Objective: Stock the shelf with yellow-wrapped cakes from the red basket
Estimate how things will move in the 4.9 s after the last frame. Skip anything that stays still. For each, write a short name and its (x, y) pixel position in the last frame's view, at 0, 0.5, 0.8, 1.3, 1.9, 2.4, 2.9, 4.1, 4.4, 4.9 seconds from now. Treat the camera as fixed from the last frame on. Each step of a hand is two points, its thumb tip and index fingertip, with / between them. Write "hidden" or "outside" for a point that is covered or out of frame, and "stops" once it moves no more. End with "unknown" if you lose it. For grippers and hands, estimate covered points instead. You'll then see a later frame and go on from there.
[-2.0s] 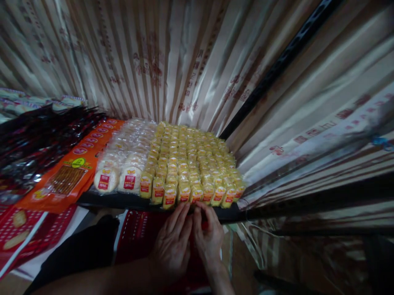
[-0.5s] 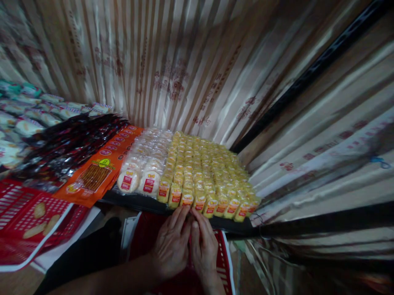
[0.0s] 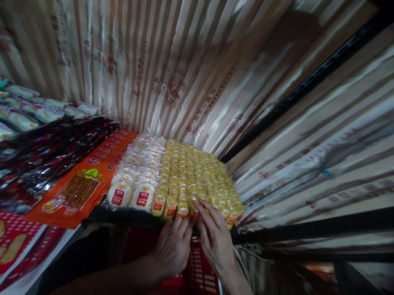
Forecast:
left hand: (188, 239)/(192, 228) (189, 236)/(193, 224) (187, 239)/(193, 228) (189, 238)/(192, 225) (193, 237)/(192, 225) (193, 231)/(192, 225) (192, 229)/(191, 225) (189, 237)/(191, 225) stops
right hand: (202, 220)/(195, 203) (181, 185)/(178, 177) (178, 181)/(178, 170) (174, 171)/(178, 161) (173, 160)/(177, 153) unknown

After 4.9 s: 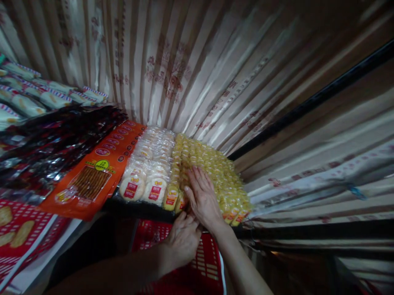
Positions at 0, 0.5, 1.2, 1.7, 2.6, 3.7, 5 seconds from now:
yellow-wrapped cake: hidden (195, 206) (206, 211) (195, 208) hidden hidden hidden
left hand: (201, 236)/(204, 226) (198, 248)/(201, 232) (191, 245)/(195, 237) (173, 236)/(181, 214) (168, 226)/(178, 209) (140, 177)/(137, 159) (140, 181)/(140, 161)
right hand: (187, 188)/(188, 170) (205, 209)/(200, 197) (201, 235)/(205, 219) (190, 235)/(193, 218) (182, 205)/(174, 188) (156, 175)/(150, 172) (140, 156)/(136, 148)

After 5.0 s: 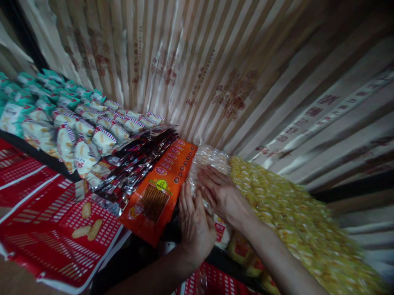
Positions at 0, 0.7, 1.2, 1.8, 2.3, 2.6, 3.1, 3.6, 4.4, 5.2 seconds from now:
yellow-wrapped cake: hidden (273, 270) (273, 270) (273, 270) (273, 270) (273, 270) (274, 270) (272, 268) (277, 265) (283, 271)
left hand: (201, 215)/(199, 191) outside outside outside outside outside outside outside outside outside
right hand: (204, 187)/(197, 176) outside outside outside outside outside outside outside outside outside

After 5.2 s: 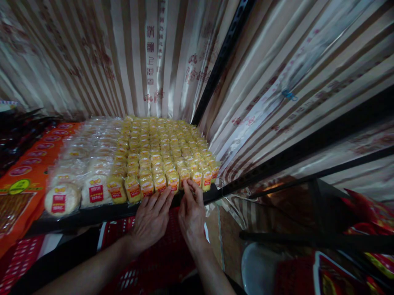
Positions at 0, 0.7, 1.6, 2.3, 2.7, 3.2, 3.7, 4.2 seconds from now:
left hand: (165, 209)/(173, 194) (166, 209)/(173, 193) (166, 209)/(174, 194) (166, 213)/(174, 204) (156, 221)/(166, 211) (146, 221)/(155, 204) (150, 222)/(158, 209) (143, 226)/(152, 212)
right hand: (187, 198)/(183, 179) (197, 196)/(193, 180) (204, 193)/(201, 180) (202, 190)/(200, 181) (201, 193)/(202, 183) (196, 200)/(196, 189) (190, 198)/(186, 188) (170, 212)/(163, 200)

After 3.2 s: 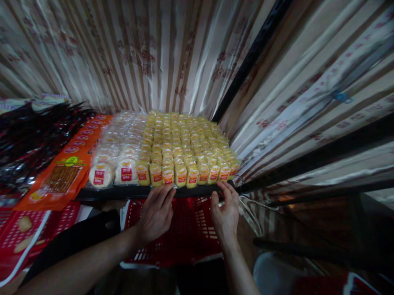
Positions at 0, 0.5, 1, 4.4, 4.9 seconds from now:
right hand: (217, 192)/(216, 182) (211, 189)/(207, 179) (191, 198)/(185, 187) unknown

